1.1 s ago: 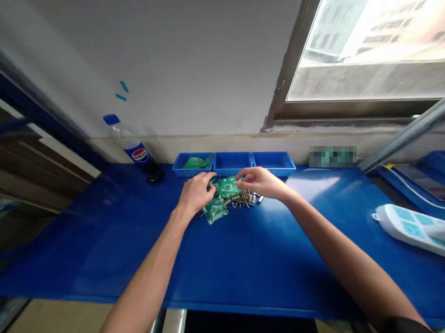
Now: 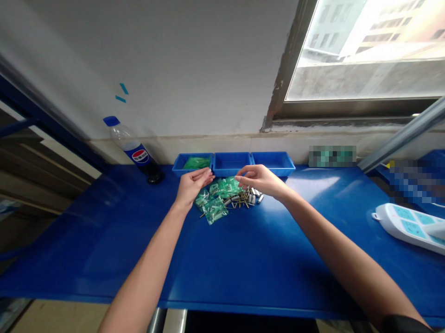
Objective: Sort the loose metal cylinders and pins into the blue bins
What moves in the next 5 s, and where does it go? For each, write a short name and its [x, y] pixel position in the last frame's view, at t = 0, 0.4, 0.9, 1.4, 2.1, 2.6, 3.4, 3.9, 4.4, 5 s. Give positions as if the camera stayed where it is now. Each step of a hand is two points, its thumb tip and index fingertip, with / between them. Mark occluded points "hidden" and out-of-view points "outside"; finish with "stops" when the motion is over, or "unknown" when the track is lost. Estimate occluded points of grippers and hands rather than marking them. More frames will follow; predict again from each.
small green plastic bag: hidden [228, 187] [228, 187] [232, 180] [200, 159] [200, 159] [200, 159] hidden hidden hidden
small green plastic bag: hidden hidden hidden hidden [216, 188] [213, 186] [231, 182] [195, 163] stops
left hand: [212, 169]/[211, 170] [208, 195]/[215, 180] [216, 177]/[214, 172] [233, 186]/[227, 191] [216, 183]/[212, 179] [216, 188]/[212, 177] [232, 187]/[228, 197] [193, 162]/[202, 165] [228, 192]/[229, 175] [232, 187]/[229, 185]

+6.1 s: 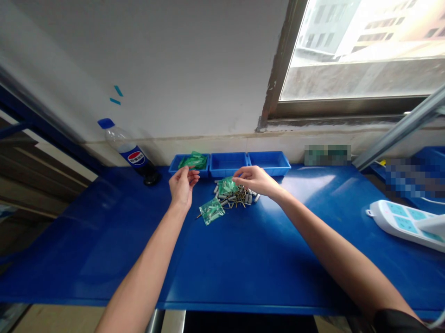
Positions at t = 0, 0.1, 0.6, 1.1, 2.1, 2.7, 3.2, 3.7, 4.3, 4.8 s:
small green plastic bag: [227, 186] [227, 186] [227, 186] [229, 184] [225, 175] [174, 167] [190, 162] hidden hidden hidden
small green plastic bag: hidden hidden hidden hidden hidden [230, 183] [230, 183] [229, 184] [226, 177] [221, 173]
left hand: [190, 163]/[194, 168] [187, 162]/[191, 166] [201, 167]/[204, 165] [225, 187]/[227, 181] [224, 182]/[222, 184] [175, 161]/[176, 171] [193, 164]/[196, 166] [220, 182]/[223, 179] [223, 184]/[225, 175] [214, 173]/[215, 176]
right hand: [233, 181]/[234, 182] [233, 181]/[234, 182] [234, 183]/[234, 183] [236, 181]/[235, 181] [229, 177]/[231, 177] [233, 171]/[233, 175] [234, 178]/[234, 178] [237, 186]/[231, 180] [236, 176]/[230, 177] [226, 173]/[228, 168]

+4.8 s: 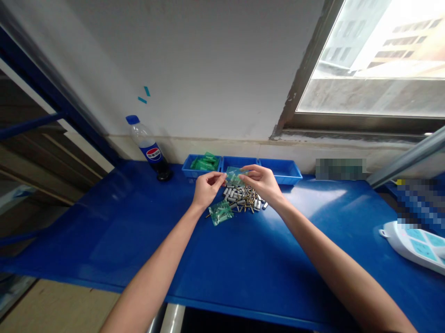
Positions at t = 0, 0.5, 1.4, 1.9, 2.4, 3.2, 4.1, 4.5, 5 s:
small green plastic bag: [234, 176] [210, 159] [207, 157] [207, 157] hidden hidden hidden hidden hidden
small green plastic bag: [220, 213] [220, 213] [221, 208] [210, 190] [213, 177] [213, 166] [194, 164] [208, 161] [208, 161]
left hand: [226, 175]/[226, 178] [217, 181]/[217, 185] [222, 216]/[217, 204] [214, 192]/[210, 189] [215, 179]/[213, 177] [200, 168]/[202, 176] [183, 168]/[186, 173] [218, 186]/[219, 190] [223, 196]/[224, 189]
right hand: [239, 177]/[240, 172] [217, 165]/[211, 160] [211, 166]/[206, 166] [206, 167]/[207, 169] [217, 179]/[219, 176] [216, 167]/[219, 164] [202, 164]/[192, 166] [231, 160]/[222, 158] [268, 181]/[266, 187]

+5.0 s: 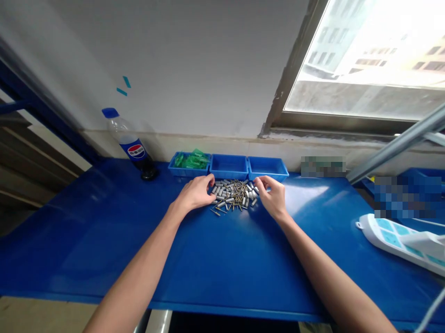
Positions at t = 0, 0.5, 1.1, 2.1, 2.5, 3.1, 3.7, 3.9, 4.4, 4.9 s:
thin metal pin: hidden hidden [237, 191] [266, 170] [266, 170] hidden hidden hidden hidden hidden
silver metal cylinder: hidden hidden hidden hidden [235, 185] [233, 176] [231, 168] stops
left hand: [211, 195]/[213, 188] [212, 190]/[217, 182] [235, 193]/[236, 191] [210, 197]/[215, 195] [234, 188]/[229, 185] [224, 187]/[227, 186] [215, 186]/[219, 185] [215, 186]/[217, 185] [210, 190]/[218, 182] [236, 191]/[231, 186]
right hand: [256, 178]/[254, 185] [257, 183]/[254, 187] [240, 192]/[238, 191] [250, 184]/[248, 180] [241, 191]/[239, 185] [240, 185]/[240, 178] [252, 183]/[250, 178] [250, 185]/[248, 180] [251, 185]/[248, 182] [238, 192]/[236, 187]

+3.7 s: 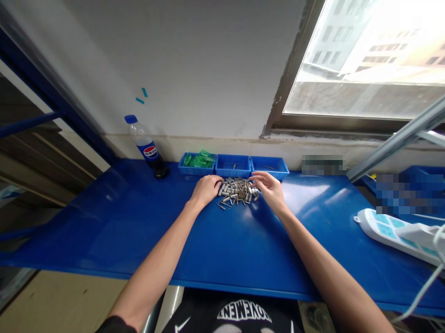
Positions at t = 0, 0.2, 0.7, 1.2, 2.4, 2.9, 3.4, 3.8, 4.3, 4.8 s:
silver metal cylinder: hidden hidden hidden [238, 185] [237, 166] [237, 166] hidden hidden hidden hidden
silver metal cylinder: hidden hidden hidden hidden hidden hidden hidden [228, 179] [239, 187] hidden
left hand: [220, 183]/[224, 182] [220, 183]/[222, 182] [216, 186]/[223, 179] [239, 186]/[235, 182] [231, 180]/[230, 175] [232, 182]/[234, 181] [222, 185]/[228, 184] [228, 179]/[228, 178] [241, 189]/[238, 186] [223, 191]/[224, 187]
right hand: [254, 179]/[253, 175] [253, 181]/[251, 177] [253, 182]/[251, 179] [241, 187]/[239, 183] [244, 185]/[243, 178] [242, 185]/[242, 184] [245, 184]/[244, 173] [245, 184]/[244, 178] [240, 189]/[238, 186] [243, 188]/[244, 168]

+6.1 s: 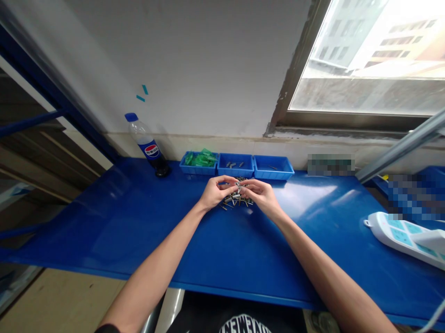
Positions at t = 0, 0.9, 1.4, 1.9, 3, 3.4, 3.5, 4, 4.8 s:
left hand: [240, 189]/[237, 183] [223, 185]/[227, 183] [237, 185]/[236, 181] [239, 190]/[236, 186] [226, 186]/[228, 182] [232, 180]/[229, 177] [236, 182]/[231, 178] [228, 193]/[230, 190] [240, 190]/[235, 183]
right hand: [242, 189]/[240, 186] [243, 189]/[242, 175] [241, 190]/[240, 184] [242, 188]/[241, 186] [243, 188]/[242, 177] [241, 188]/[241, 180] [239, 190]/[239, 182] [243, 186]/[244, 179] [240, 192]/[238, 189]

